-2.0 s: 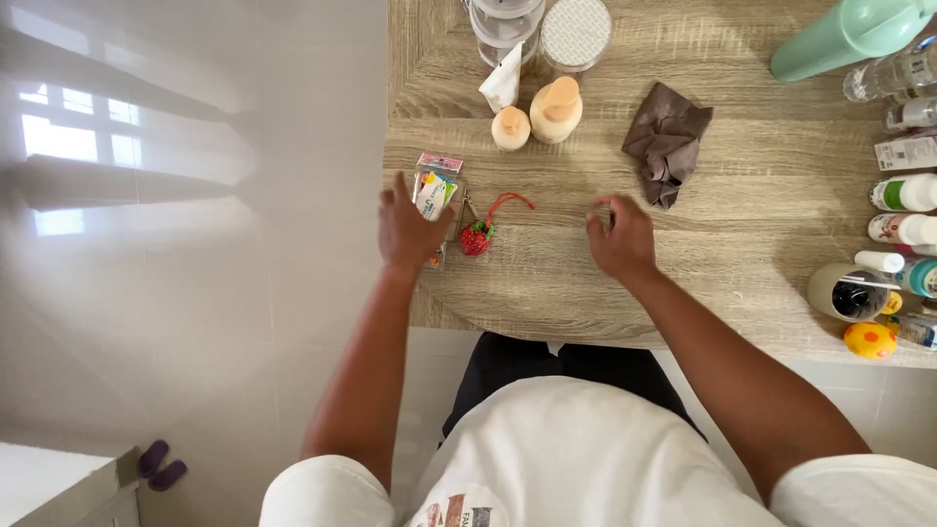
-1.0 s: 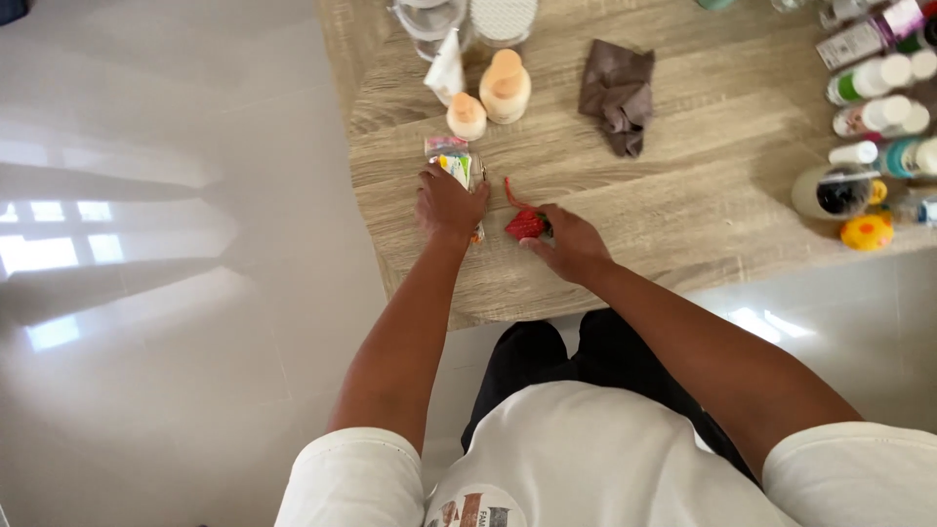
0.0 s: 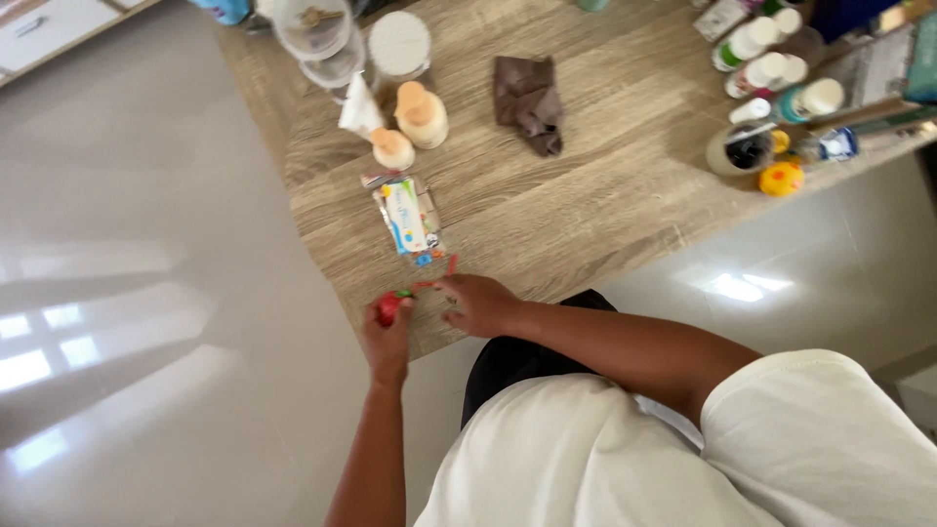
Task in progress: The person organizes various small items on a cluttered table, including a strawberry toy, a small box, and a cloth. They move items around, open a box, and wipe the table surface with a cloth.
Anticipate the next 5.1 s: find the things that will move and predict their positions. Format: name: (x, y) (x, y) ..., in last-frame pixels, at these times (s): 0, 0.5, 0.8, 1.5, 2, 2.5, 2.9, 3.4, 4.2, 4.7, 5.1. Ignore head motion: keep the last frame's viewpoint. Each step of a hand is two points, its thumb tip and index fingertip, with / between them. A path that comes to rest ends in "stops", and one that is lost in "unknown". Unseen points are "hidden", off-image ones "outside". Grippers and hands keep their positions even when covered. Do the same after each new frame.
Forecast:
red strawberry toy: (389, 306) (382, 281) stops
cardboard box holding green LETTER pack and bags: hidden (898, 72) (898, 72) (898, 72) (898, 72) (900, 69) (867, 82) outside (555, 171) (466, 165) (448, 160)
left hand: (407, 300)/(389, 295) (408, 272)/(372, 271) (401, 280)/(363, 281) (607, 183)/(589, 153) (799, 69)/(798, 24) (817, 114)/(835, 70) (761, 139)/(783, 91) (649, 173)/(644, 133) (552, 214)/(500, 180) (449, 196)/(429, 166) (420, 189)/(406, 162)
right hand: (445, 314)/(436, 285) (579, 248)/(578, 252) (721, 193)/(739, 183) (879, 131)/outside (885, 149)/outside (911, 100)/outside (835, 102)/outside (935, 100)/outside (566, 234)/(597, 171) (503, 232)/(516, 161) (488, 196)/(493, 164)

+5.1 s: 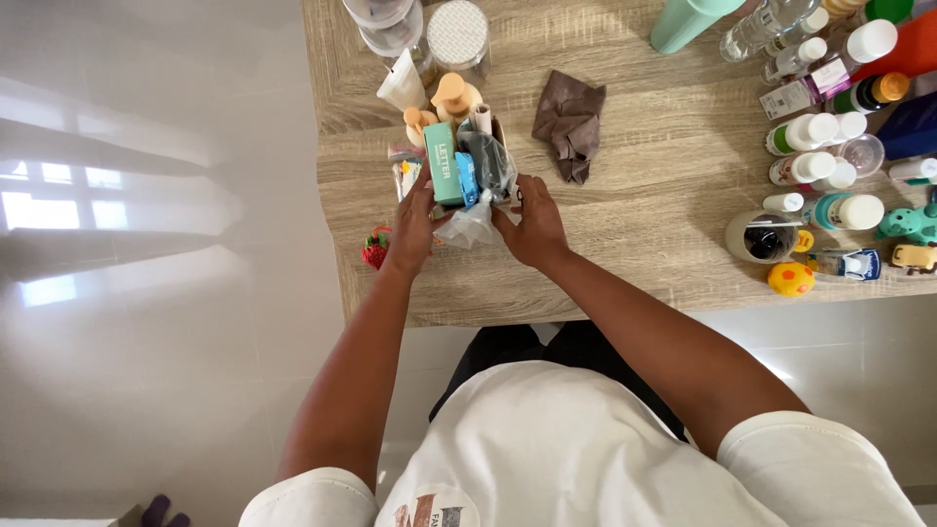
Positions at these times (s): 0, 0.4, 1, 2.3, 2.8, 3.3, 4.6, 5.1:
cardboard box holding green LETTER pack and bags: (467, 165) (460, 160) (458, 161) (479, 166) (479, 166) (479, 166) (493, 201) (493, 221)
small blue box stuffed with odds and ends: hidden hidden hidden outside outside hidden (541, 140) (482, 149)
left hand: (428, 186)/(426, 156) (420, 185)/(419, 160) (402, 202)/(403, 181) (783, 221)/(788, 208) (701, 235)/(693, 216) (530, 232)/(480, 236) (500, 259)/(466, 228) (496, 264)/(492, 259)
right hand: (493, 210)/(508, 182) (492, 205)/(507, 172) (615, 230)/(595, 235) outside outside unknown

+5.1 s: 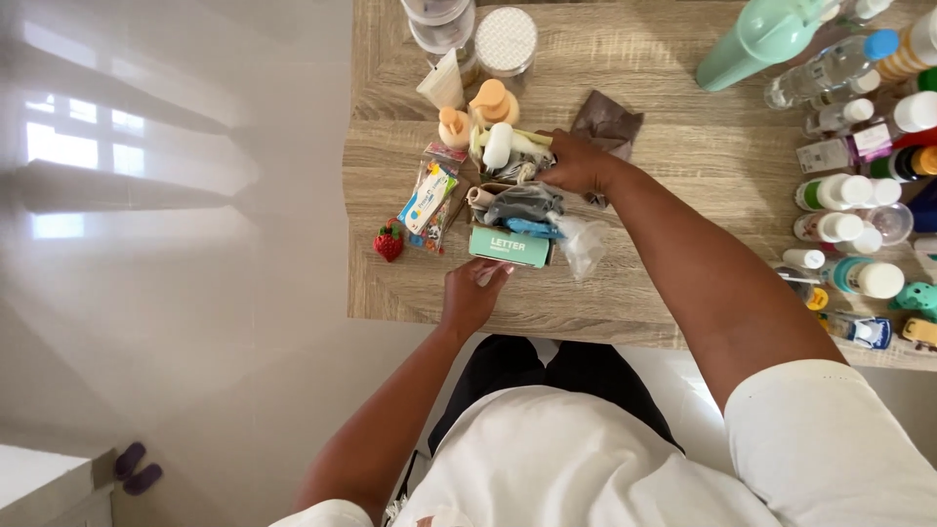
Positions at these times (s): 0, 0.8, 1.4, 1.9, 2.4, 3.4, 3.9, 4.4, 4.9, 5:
cardboard box holding green LETTER pack and bags: (512, 227) (528, 207) (517, 209) (506, 208) (491, 198) (516, 265) (513, 238) stops
left hand: (508, 271)/(504, 265) (528, 251)/(522, 250) (502, 248)/(480, 216) (500, 253)/(474, 237) (531, 276)/(523, 282) (514, 297)/(490, 241) (473, 274)/(477, 245) (508, 282)/(480, 280) (519, 282)/(485, 266) (518, 278)/(484, 263)
right hand: (529, 179)/(522, 134) (585, 160)/(570, 142) (538, 248)/(562, 219) (594, 284)/(591, 282) (734, 317)/(724, 319) (587, 281)/(579, 228) (562, 269)/(561, 241) (528, 184)/(527, 181) (522, 178)/(516, 177) (531, 169)/(523, 175)

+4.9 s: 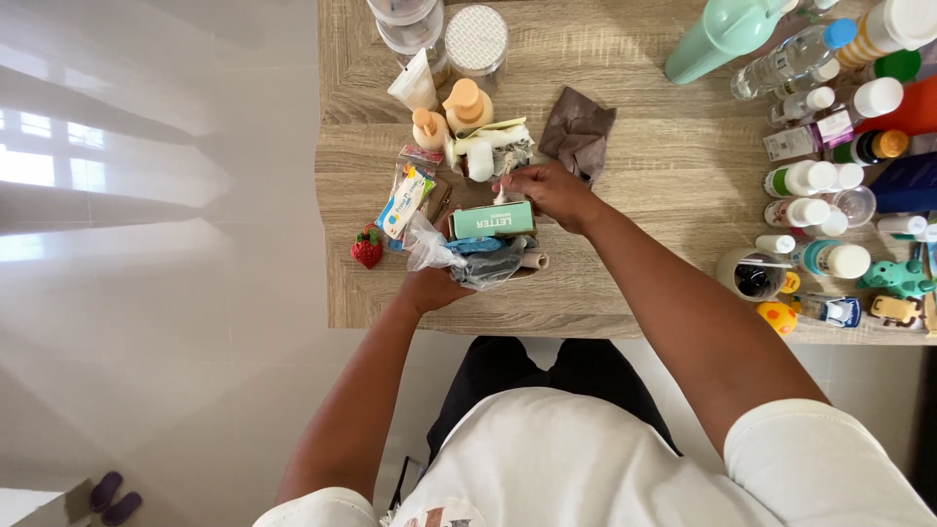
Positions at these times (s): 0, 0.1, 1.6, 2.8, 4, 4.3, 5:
cardboard box holding green LETTER pack and bags: (490, 243) (491, 241) (483, 219) (489, 218) (496, 212) stops
left hand: (502, 283)/(467, 269) (500, 279)/(465, 265) (488, 248)/(464, 209) (467, 267)/(452, 248) (613, 287)/(609, 288) (653, 268)/(646, 275) (523, 308)/(527, 313)
right hand: (499, 179)/(492, 178) (507, 169)/(500, 176) (541, 164)/(531, 159) (547, 167)/(529, 123) (652, 290)/(640, 284) (662, 292)/(649, 283) (568, 186)/(557, 132)

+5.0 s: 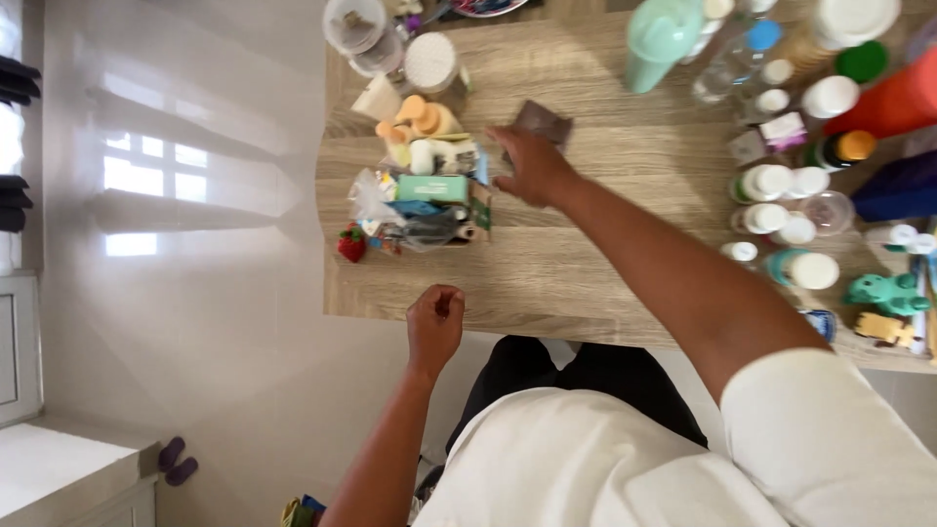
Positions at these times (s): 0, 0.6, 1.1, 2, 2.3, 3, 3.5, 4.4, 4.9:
small blue box stuffed with odds and ends: (444, 155) (456, 152) (560, 173) (597, 277) stops
long twisted white tissue strip: hidden hidden hidden (609, 281) (609, 281) (629, 276) (679, 287) hidden hidden
left hand: (456, 295)/(461, 300) (394, 282)/(397, 282) (448, 265)/(445, 245) (599, 285)/(595, 258) (596, 287)/(593, 259) (598, 286)/(593, 258) (594, 299)/(569, 255) (591, 297)/(584, 303) (586, 293)/(580, 300)
right hand: (498, 184)/(488, 135) (476, 177)/(464, 130) (554, 219)/(589, 175) (612, 315)/(638, 295) (641, 309)/(644, 298) (639, 289)/(641, 289) (678, 302)/(683, 291) (635, 304)/(620, 287) (627, 287)/(620, 285)

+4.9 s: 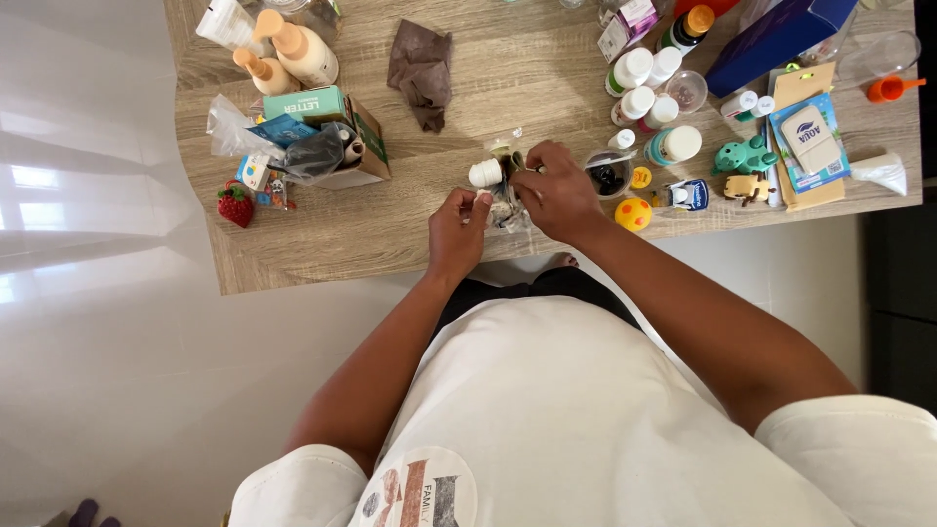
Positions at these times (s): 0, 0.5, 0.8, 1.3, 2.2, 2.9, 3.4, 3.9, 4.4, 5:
crumpled white paper scrap: hidden (576, 153) (581, 187) (540, 244) (518, 296) (509, 299) (529, 315) (559, 277) (401, 221) (457, 145)
flat white paper scrap: hidden hidden hidden hidden (505, 248) (525, 246) (534, 300) (602, 259) (435, 178) (497, 103)
left hand: (485, 196)/(483, 207) (471, 225)/(488, 246) (495, 248)/(497, 250) (550, 253)/(543, 255) (515, 299)/(512, 296) (508, 301)/(508, 299) (533, 321)/(520, 314) (560, 274)/(550, 260) (413, 230)/(412, 218) (487, 140)/(493, 125)
right hand: (522, 183)/(516, 182) (582, 165)/(582, 160) (594, 196)/(601, 200) (571, 240)/(564, 235) (567, 264)/(567, 261) (530, 231)/(537, 230) (537, 287)/(530, 283) (575, 249)/(574, 243) (485, 183)/(489, 175) (510, 137)/(505, 141)

